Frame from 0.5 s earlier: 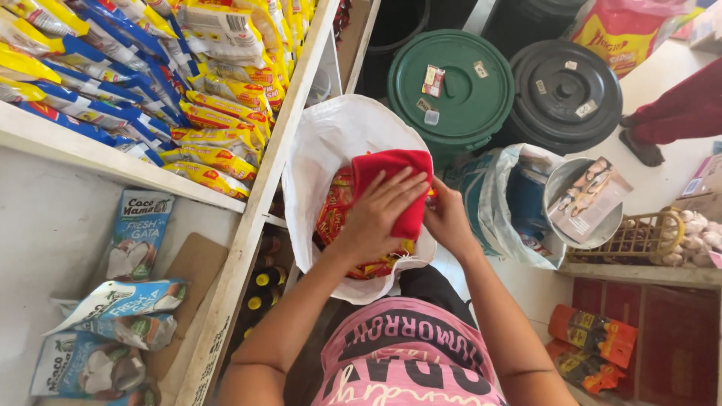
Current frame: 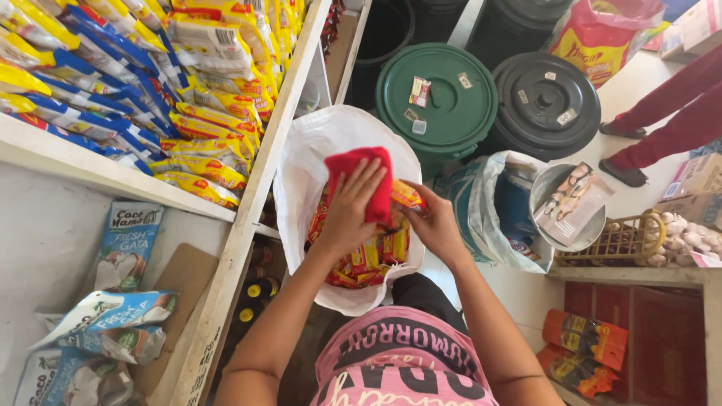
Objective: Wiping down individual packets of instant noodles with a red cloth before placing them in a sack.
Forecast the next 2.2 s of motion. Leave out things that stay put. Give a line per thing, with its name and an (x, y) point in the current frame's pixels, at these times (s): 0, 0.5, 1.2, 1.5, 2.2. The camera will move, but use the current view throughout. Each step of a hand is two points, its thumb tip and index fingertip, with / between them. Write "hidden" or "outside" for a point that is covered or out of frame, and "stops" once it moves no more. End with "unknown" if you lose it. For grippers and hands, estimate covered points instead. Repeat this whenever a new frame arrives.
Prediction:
red cloth: (361, 180) (362, 194) (302, 223) (370, 183) (350, 155)
yellow and red instant noodle packet: (404, 197) (393, 198) (383, 202) (399, 183) (416, 178)
left hand: (382, 221)/(395, 174) (369, 222)/(363, 175) (324, 212)/(312, 209) (394, 214)/(385, 171) (359, 152)/(339, 156)
right hand: (394, 212)/(395, 183) (389, 192)/(392, 183) (396, 204)/(389, 186) (407, 182)/(384, 190) (465, 176)/(427, 168)

